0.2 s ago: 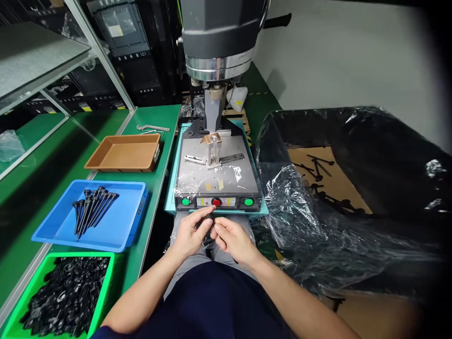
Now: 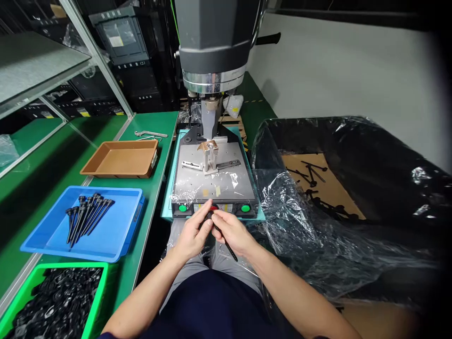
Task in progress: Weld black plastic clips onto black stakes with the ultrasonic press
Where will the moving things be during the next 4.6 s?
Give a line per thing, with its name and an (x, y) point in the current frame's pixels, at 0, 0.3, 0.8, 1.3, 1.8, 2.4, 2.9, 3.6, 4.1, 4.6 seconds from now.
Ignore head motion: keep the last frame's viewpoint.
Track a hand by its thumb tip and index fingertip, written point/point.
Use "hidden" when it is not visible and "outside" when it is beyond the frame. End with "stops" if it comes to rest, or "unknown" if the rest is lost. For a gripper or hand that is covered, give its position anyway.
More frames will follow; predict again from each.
black plastic stake: (225, 240) (226, 169) (212, 154) stops
small black plastic clip: (210, 215) (225, 153) (211, 143) stops
clear plastic film sheet: (210, 209) (210, 209) (210, 209) (210, 209) (210, 209) (210, 209) (212, 209) (213, 185) (211, 173) (213, 179)
left hand: (211, 223)/(211, 203) (199, 226)/(200, 213) (199, 238)/(204, 235) (197, 236)/(201, 233) (196, 237)/(201, 234) (183, 219)/(187, 216) (186, 182)/(187, 177) (187, 155)/(182, 158) (188, 121)/(184, 127) (192, 125)/(189, 131)
right hand: (213, 212)/(210, 218) (222, 157)/(225, 154) (210, 148)/(211, 142) (207, 149)/(209, 142) (208, 147)/(208, 144) (228, 165)/(230, 163) (223, 172)/(222, 174) (234, 145)/(234, 147) (233, 127)/(237, 131) (236, 138)/(239, 140)

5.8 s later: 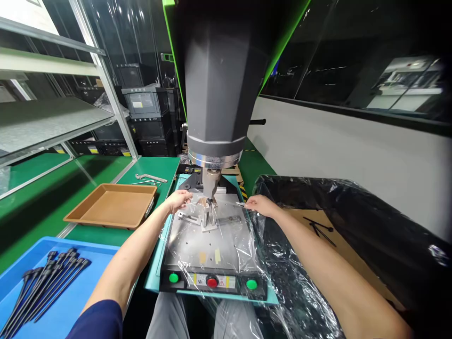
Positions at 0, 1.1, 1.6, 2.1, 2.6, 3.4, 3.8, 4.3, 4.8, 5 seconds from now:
left hand: (196, 193)/(190, 197) (190, 210)/(192, 200) (187, 214)/(187, 205) (182, 210)/(176, 200) (201, 187)/(192, 192) unknown
right hand: (243, 206)/(247, 209) (246, 206)/(249, 209) (252, 200)/(252, 198) (264, 304)/(254, 296) outside outside outside (253, 294)/(250, 291) (251, 285)/(250, 292) (250, 289)/(249, 299)

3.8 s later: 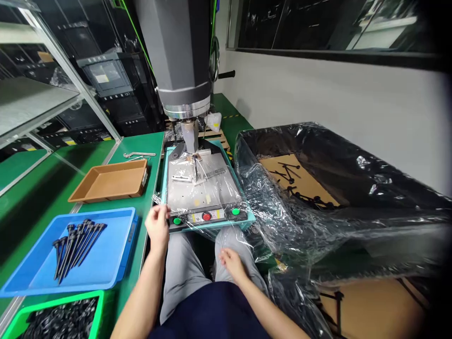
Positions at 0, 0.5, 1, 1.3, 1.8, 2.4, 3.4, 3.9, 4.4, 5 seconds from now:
clear plastic film sheet: (203, 196) (203, 196) (203, 196) (203, 196) (203, 196) (200, 207) (201, 225) (202, 242) (201, 245) (205, 248)
left hand: (165, 205)/(166, 206) (178, 221)/(179, 227) unknown
right hand: (221, 249)/(220, 253) (238, 217)/(237, 218) (236, 212)/(237, 218) (235, 214)/(236, 222) (232, 220)/(229, 219) (242, 280)/(224, 251) unknown

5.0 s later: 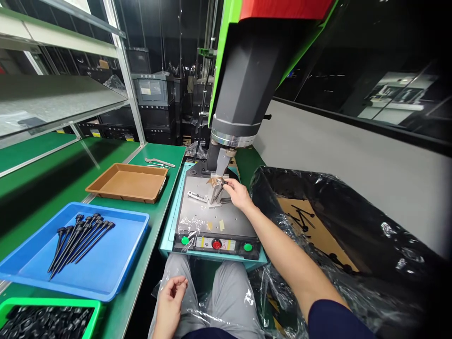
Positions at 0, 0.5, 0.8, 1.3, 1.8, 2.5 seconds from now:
black plastic stake: (220, 191) (227, 235) (221, 246) (217, 257) (216, 258) (208, 245)
small black plastic clip: (224, 182) (235, 213) (228, 224) (222, 231) (219, 233) (209, 242)
left hand: (187, 282)/(185, 278) (212, 250)/(211, 243) (220, 231)/(218, 227) (219, 237)/(220, 232) (218, 238)/(217, 236) (204, 249)/(207, 244)
right hand: (225, 185)/(223, 182) (237, 214)/(232, 213) (229, 225)/(226, 222) (224, 232)/(221, 229) (221, 234)/(217, 231) (202, 251)/(205, 238)

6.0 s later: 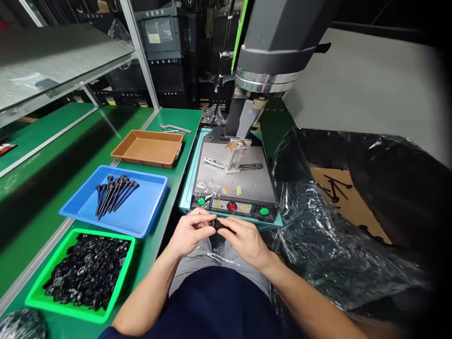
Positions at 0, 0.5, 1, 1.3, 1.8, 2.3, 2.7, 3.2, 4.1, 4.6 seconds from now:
black plastic stake: (225, 229) (229, 224) (232, 224) (234, 221) (235, 202) (247, 161) (239, 151) stops
small black plastic clip: (213, 224) (222, 219) (229, 218) (231, 216) (233, 196) (248, 145) (244, 141) stops
clear plastic film sheet: (220, 234) (220, 234) (220, 234) (220, 234) (220, 234) (220, 234) (220, 234) (220, 234) (224, 221) (228, 208)
left hand: (215, 231)/(217, 217) (223, 226)/(222, 213) (228, 226)/(227, 214) (231, 222)/(230, 211) (226, 203)/(227, 193) (220, 210)/(225, 212) (219, 211)/(222, 213) (218, 215)/(220, 215) (201, 187)/(194, 186) (199, 185)/(197, 188)
right hand: (219, 227)/(212, 223) (228, 226)/(223, 219) (232, 225)/(226, 219) (231, 223)/(228, 216) (236, 197)/(228, 195) (251, 145)/(248, 142) (243, 143)/(243, 139) (243, 142)/(239, 140) (244, 177)/(244, 175) (249, 166)/(247, 169)

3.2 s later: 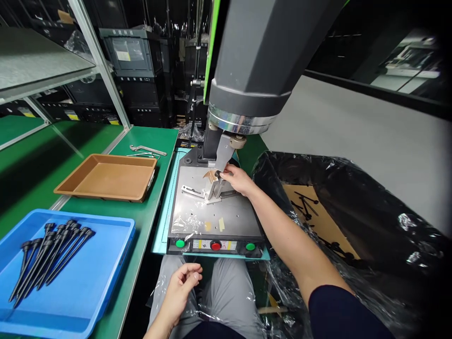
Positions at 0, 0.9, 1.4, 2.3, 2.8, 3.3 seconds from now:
clear plastic film sheet: (206, 264) (207, 260) (212, 248) (219, 208) stops
left hand: (199, 272)/(201, 267) (178, 225)/(169, 222) (174, 228)/(172, 230) (181, 176)/(195, 187) (201, 162)/(195, 168) (201, 162)/(195, 168)
right hand: (220, 175)/(216, 170) (224, 208)/(224, 205) (229, 200)/(227, 203) (240, 162)/(239, 161) (240, 157)/(241, 160) (242, 163)/(243, 168)

